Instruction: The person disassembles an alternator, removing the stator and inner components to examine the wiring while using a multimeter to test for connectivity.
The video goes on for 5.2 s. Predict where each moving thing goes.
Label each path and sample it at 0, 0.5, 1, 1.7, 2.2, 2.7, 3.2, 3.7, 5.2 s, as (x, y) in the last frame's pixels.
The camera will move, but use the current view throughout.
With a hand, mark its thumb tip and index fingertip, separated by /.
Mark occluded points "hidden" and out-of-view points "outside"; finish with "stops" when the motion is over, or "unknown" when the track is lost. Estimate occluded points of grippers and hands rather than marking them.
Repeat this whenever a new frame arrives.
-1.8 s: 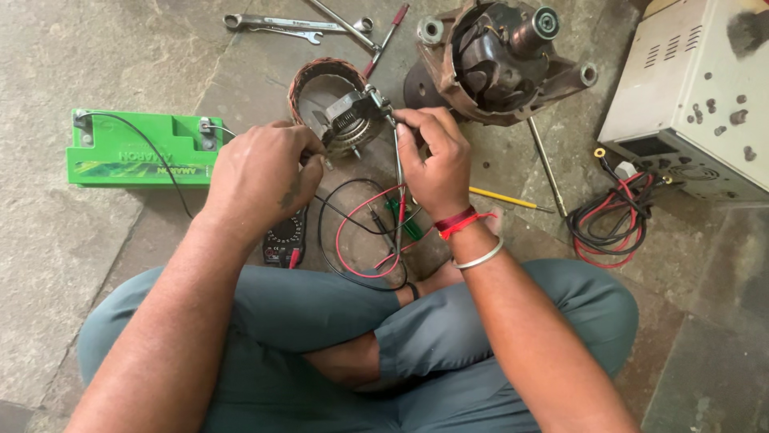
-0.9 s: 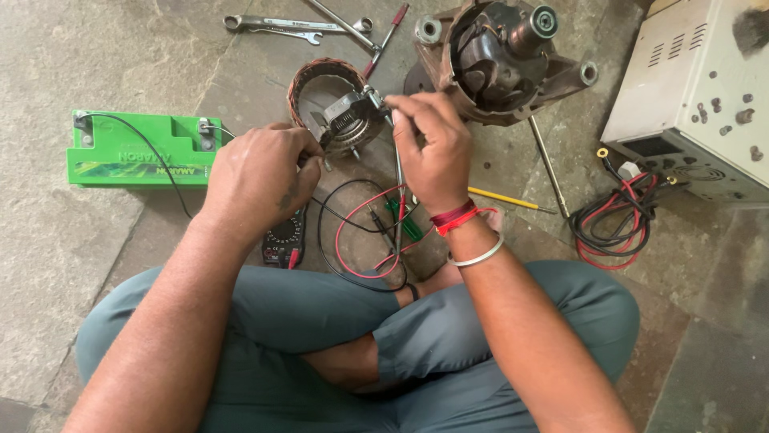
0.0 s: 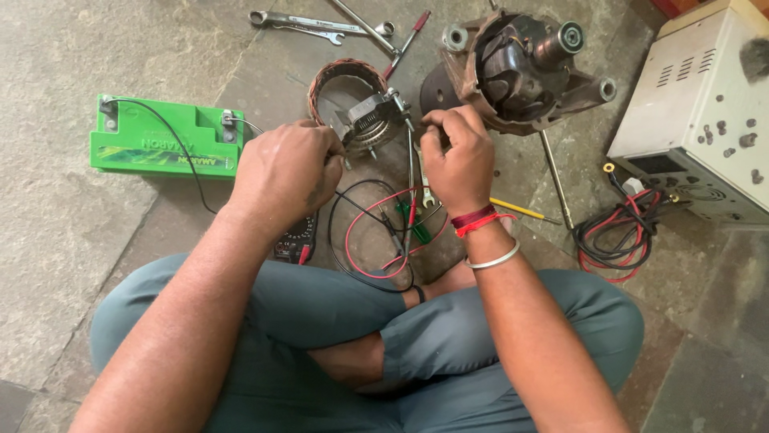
long black battery wire: (203, 200) (201, 202) (205, 204) (204, 205) (205, 206) (204, 206) (206, 204) (202, 198) (216, 178)
short black battery wire: (254, 127) (252, 126) (254, 129) (253, 130) (254, 130) (255, 130) (257, 130) (247, 126) (289, 200)
left hand: (334, 160)/(332, 158) (334, 163)/(332, 157) (334, 163)/(332, 159) (335, 164)/(331, 160) (334, 165)/(332, 159) (335, 165)/(331, 159) (335, 166)/(333, 160) (336, 166)/(329, 161) (326, 91)/(317, 90)
right hand: (433, 128)/(428, 121) (431, 131)/(426, 126) (422, 147)/(422, 144) (398, 161)/(392, 154) (398, 163)/(391, 155) (401, 162)/(395, 157) (399, 182)/(402, 178) (396, 193)/(397, 189) (379, 175)/(382, 168)

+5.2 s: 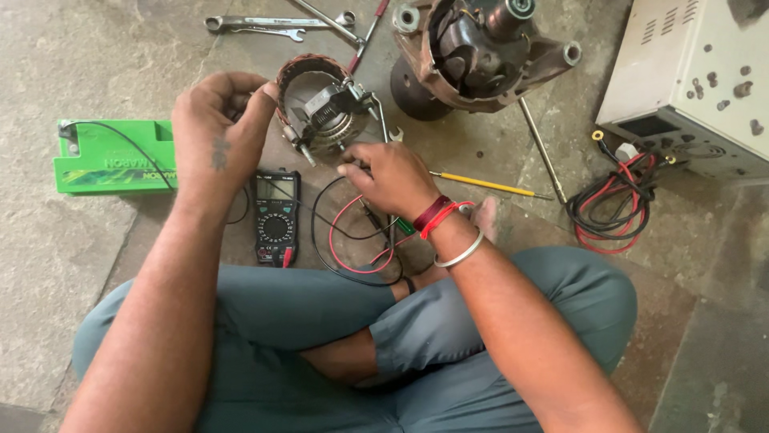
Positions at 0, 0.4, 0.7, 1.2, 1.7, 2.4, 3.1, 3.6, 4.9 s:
long black battery wire: (171, 186) (167, 200) (166, 210) (165, 214) (144, 188) (163, 198) (166, 196) (168, 194) (172, 203)
short black battery wire: (246, 202) (271, 182) (216, 128) (210, 127) (275, 130) (206, 129) (212, 129) (215, 128) (211, 134)
left hand: (269, 88)/(262, 87) (284, 118)/(289, 98) (316, 130)/(333, 117) (315, 125)/(327, 121) (275, 145)/(277, 124) (286, 170)/(298, 158) (289, 172)/(298, 159) (287, 173)/(297, 159) (288, 177)/(294, 167)
right hand: (341, 168)/(346, 161) (352, 130)/(341, 110) (349, 127)/(364, 118) (352, 125)/(342, 116) (378, 110)/(362, 92) (379, 107)/(375, 98) (393, 116)/(385, 106) (398, 118)/(388, 110) (362, 147)/(350, 141)

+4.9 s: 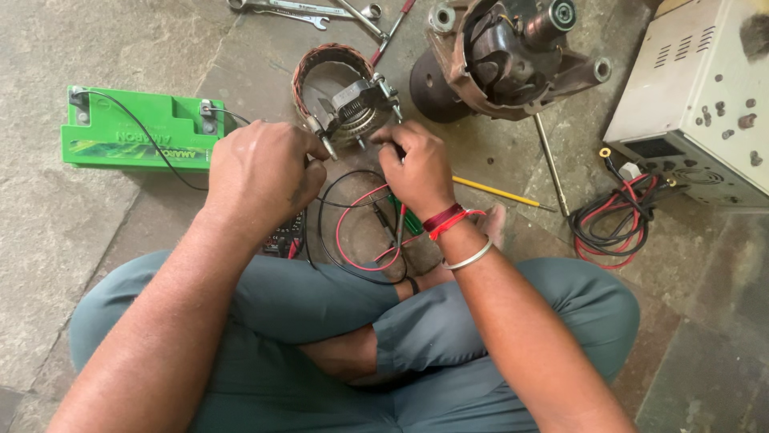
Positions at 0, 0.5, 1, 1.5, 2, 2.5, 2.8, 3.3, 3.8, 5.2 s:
long black battery wire: (192, 185) (193, 186) (196, 186) (197, 187) (195, 186) (195, 187) (195, 189) (156, 144) (169, 172) (183, 174)
short black battery wire: (242, 118) (242, 118) (244, 119) (246, 119) (248, 120) (248, 119) (248, 120) (294, 170) (280, 208) (233, 112)
left hand: (315, 169)/(320, 158) (316, 170)/(320, 157) (315, 170)/(321, 159) (313, 172)/(321, 161) (313, 172)/(321, 161) (312, 172)/(322, 163) (310, 173)/(320, 162) (277, 142)/(285, 127) (343, 147)/(334, 122) (298, 154)/(306, 141)
right hand: (387, 144)/(376, 137) (385, 145)/(372, 135) (386, 147)/(373, 138) (401, 138)/(389, 135) (417, 111)/(408, 95) (416, 113)/(407, 96) (413, 110)/(404, 92) (398, 130)/(385, 121) (353, 159)/(350, 145) (383, 126)/(377, 106)

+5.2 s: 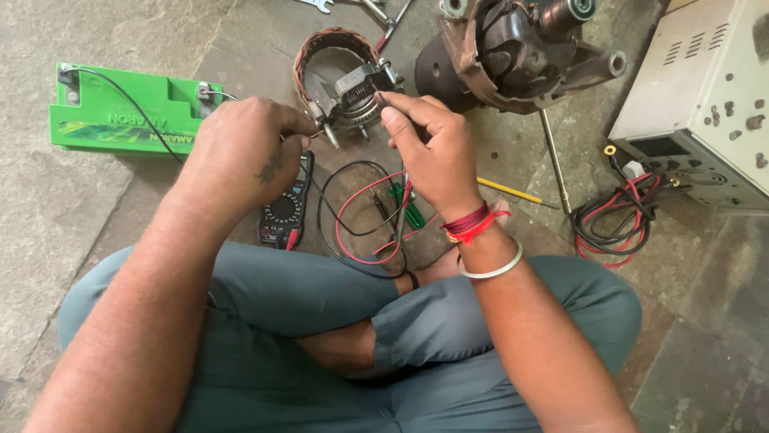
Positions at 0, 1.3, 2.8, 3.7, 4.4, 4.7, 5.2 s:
long black battery wire: (179, 160) (191, 172) stops
left hand: (299, 142)/(307, 130) (313, 153)/(315, 149) (311, 149)/(320, 146) stops
right hand: (387, 115)/(382, 96) (363, 133)/(360, 116) (372, 129)/(369, 120) (355, 137)/(352, 123) stops

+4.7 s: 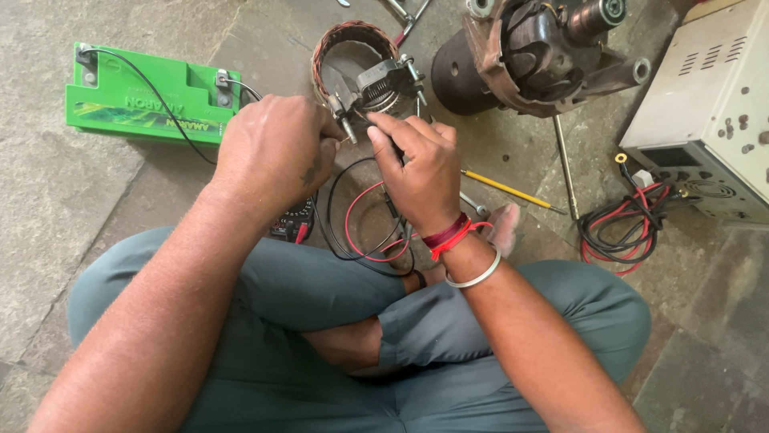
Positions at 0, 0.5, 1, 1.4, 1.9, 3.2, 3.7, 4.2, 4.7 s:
left hand: (328, 143)/(332, 140) (325, 142)/(335, 137) (325, 144)/(335, 140) (335, 147)/(340, 139) (378, 103)/(381, 92) (334, 148)/(339, 140) stops
right hand: (372, 131)/(372, 117) (375, 128)/(374, 116) (377, 127)/(376, 112) (398, 117)/(397, 104) (384, 122)/(402, 109) (380, 134)/(378, 119) (368, 132)/(370, 114) (365, 135)/(362, 117) (367, 135)/(363, 118)

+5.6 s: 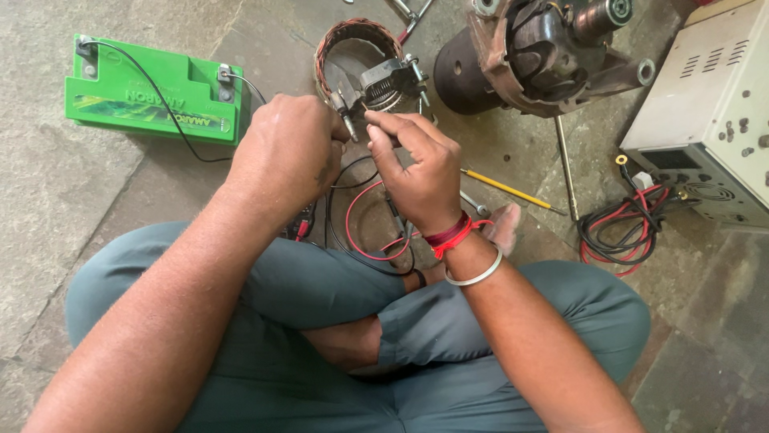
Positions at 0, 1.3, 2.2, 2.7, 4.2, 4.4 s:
long black battery wire: (202, 159) (203, 160) (207, 156) (206, 156) (248, 211) (211, 222)
short black battery wire: (255, 89) (255, 90) (263, 86) (261, 89) (258, 114) (239, 111)
left hand: (330, 148)/(342, 139) (328, 149)/(337, 144) (330, 147)/(342, 141) (332, 146)/(340, 141) outside outside
right hand: (374, 129)/(370, 113) (374, 130)/(370, 114) (435, 107)/(430, 94) (410, 114)/(402, 100) (380, 321)/(376, 312) (381, 307)/(371, 301)

